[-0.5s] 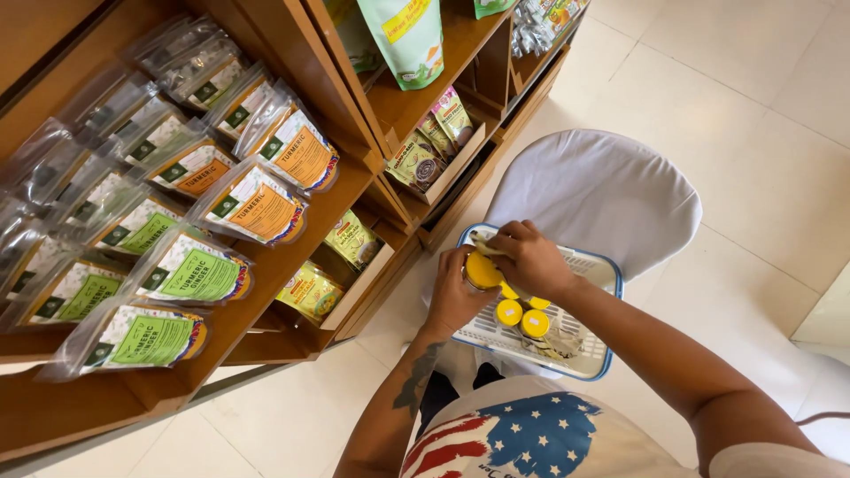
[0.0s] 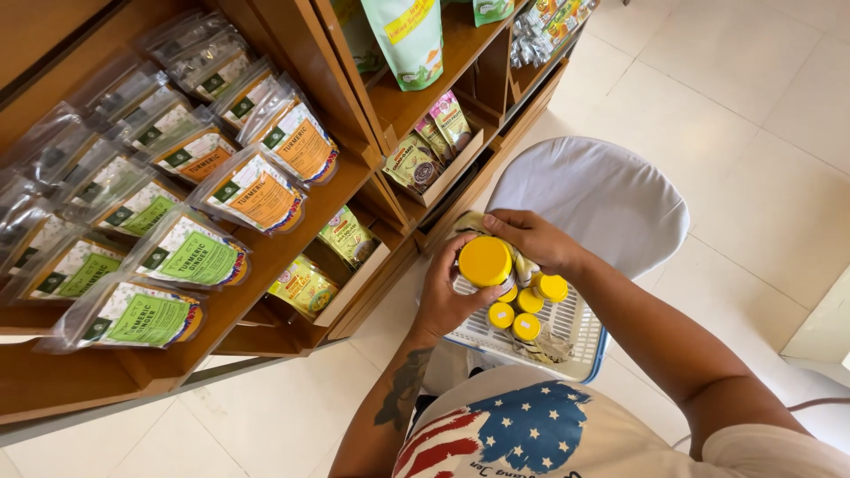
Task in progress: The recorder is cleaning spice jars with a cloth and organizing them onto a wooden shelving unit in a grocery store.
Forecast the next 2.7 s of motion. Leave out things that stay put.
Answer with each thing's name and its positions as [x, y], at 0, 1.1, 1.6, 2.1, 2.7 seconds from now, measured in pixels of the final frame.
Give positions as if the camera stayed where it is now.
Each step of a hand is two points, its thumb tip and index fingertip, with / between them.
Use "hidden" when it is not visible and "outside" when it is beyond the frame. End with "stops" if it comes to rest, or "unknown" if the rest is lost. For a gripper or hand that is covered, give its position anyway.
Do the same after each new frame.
spice jar with yellow lid: [486, 266] [411, 300] [322, 309] [138, 386] hidden
pale yellow cloth: [511, 252] [437, 283] [395, 311] [295, 378] hidden
left hand: [503, 293]/[474, 237] [450, 324]/[401, 262] [360, 342]/[291, 274] outside/[18, 372] unknown
right hand: [482, 217]/[473, 229] [421, 287]/[415, 266] [377, 344]/[332, 256] [232, 403]/[129, 287] unknown

